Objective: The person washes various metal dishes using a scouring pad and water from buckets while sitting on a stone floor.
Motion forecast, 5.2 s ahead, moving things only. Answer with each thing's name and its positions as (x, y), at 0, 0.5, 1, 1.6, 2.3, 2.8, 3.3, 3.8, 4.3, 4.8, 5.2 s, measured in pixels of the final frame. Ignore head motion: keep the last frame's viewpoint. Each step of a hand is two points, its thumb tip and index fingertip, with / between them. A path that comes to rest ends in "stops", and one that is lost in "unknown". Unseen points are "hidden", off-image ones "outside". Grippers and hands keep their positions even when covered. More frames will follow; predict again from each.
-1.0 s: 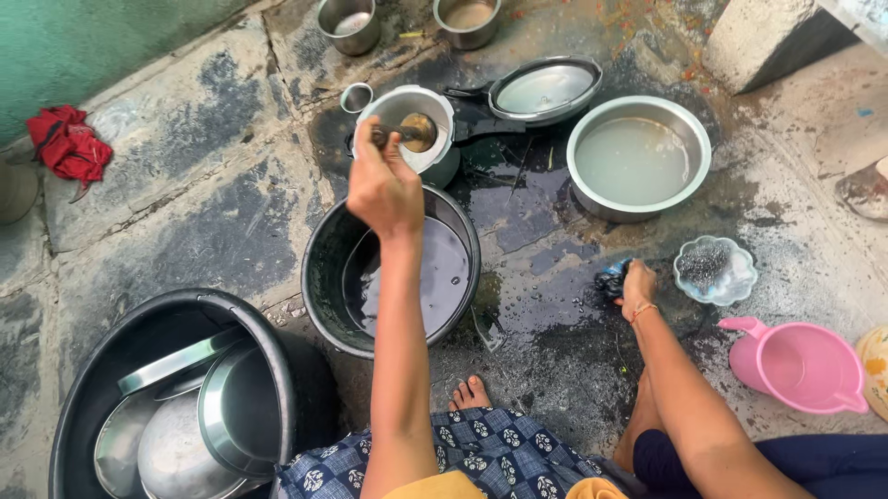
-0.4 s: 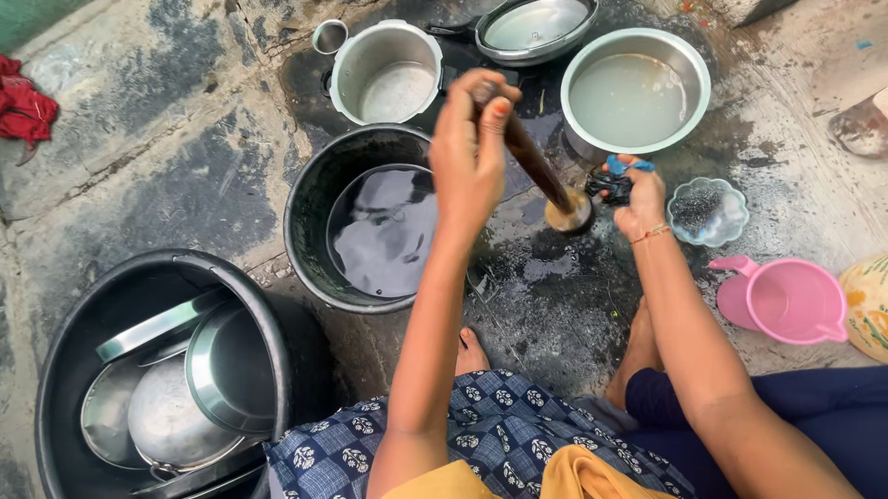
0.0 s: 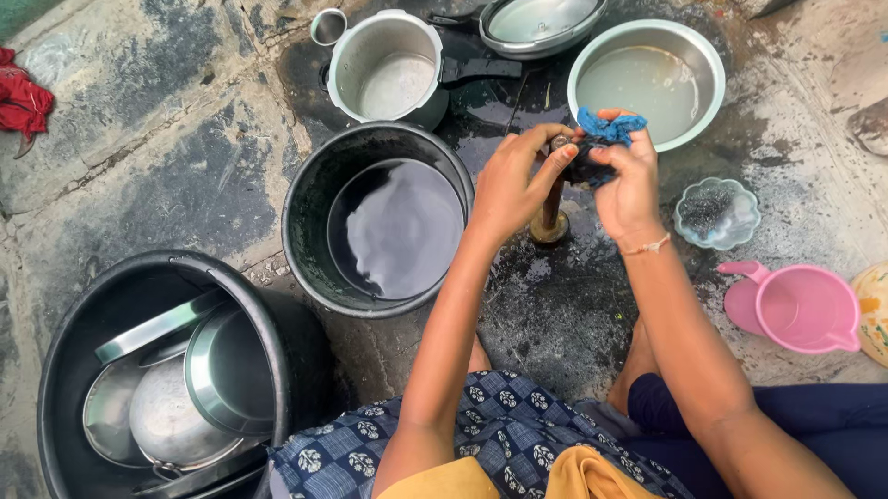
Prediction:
wooden masher with long handle: (554, 197) (544, 204) (536, 226) (535, 232) (516, 201) (528, 213) (518, 216) (504, 221) (543, 245) (495, 212) (517, 212)
blue and black scouring pad: (602, 141) (560, 190) (553, 228) hidden hidden hidden (553, 251) (545, 232) (544, 233) (542, 235) (592, 210)
left hand: (570, 161)/(560, 140) (552, 143)/(553, 118) (557, 182)/(573, 182) (565, 194)/(563, 193) (520, 166)/(526, 165) (565, 196)/(554, 207) (516, 167)/(519, 186) (495, 165)/(507, 167) (581, 235)/(551, 239) (487, 160)/(493, 181) (526, 189)/(530, 195)
right hand: (599, 156)/(606, 121) (524, 194)/(539, 176) (525, 232)/(536, 231) (534, 237)/(537, 218) (529, 222)/(534, 221) (524, 239)/(528, 221) (558, 259)/(552, 242) (551, 245)/(544, 229) (534, 253)/(540, 227) (543, 256)/(538, 233) (609, 180)/(595, 197)

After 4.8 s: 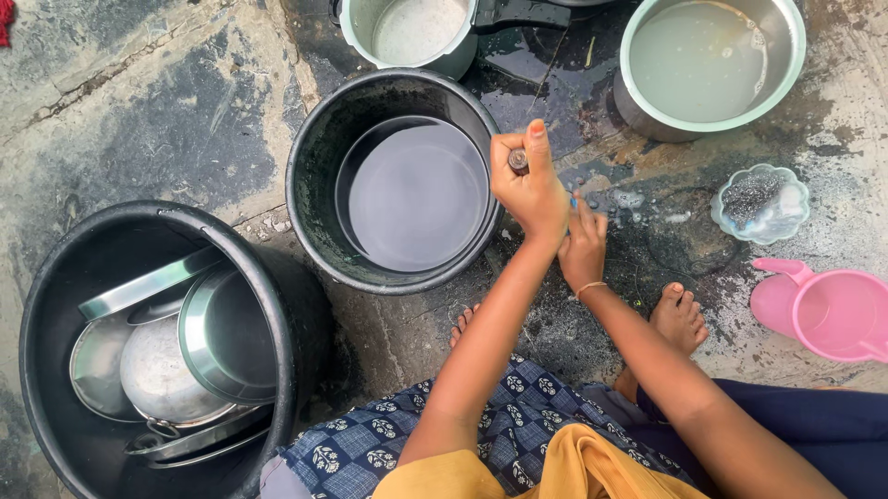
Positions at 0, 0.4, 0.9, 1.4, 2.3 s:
wooden masher with long handle: (534, 187) (560, 190) (538, 199) (553, 200) (532, 191)
blue and black scouring pad: (570, 208) (628, 184) (567, 208) (571, 230) (554, 233)
left hand: (532, 126)/(535, 150) (575, 164)/(578, 171) (533, 168)/(542, 185) (567, 182)/(567, 198) (540, 154)/(544, 176)
right hand: (568, 230)/(567, 205) (652, 152)/(633, 170) (562, 226)/(571, 208) (553, 236)/(558, 208) (549, 237)/(564, 195)

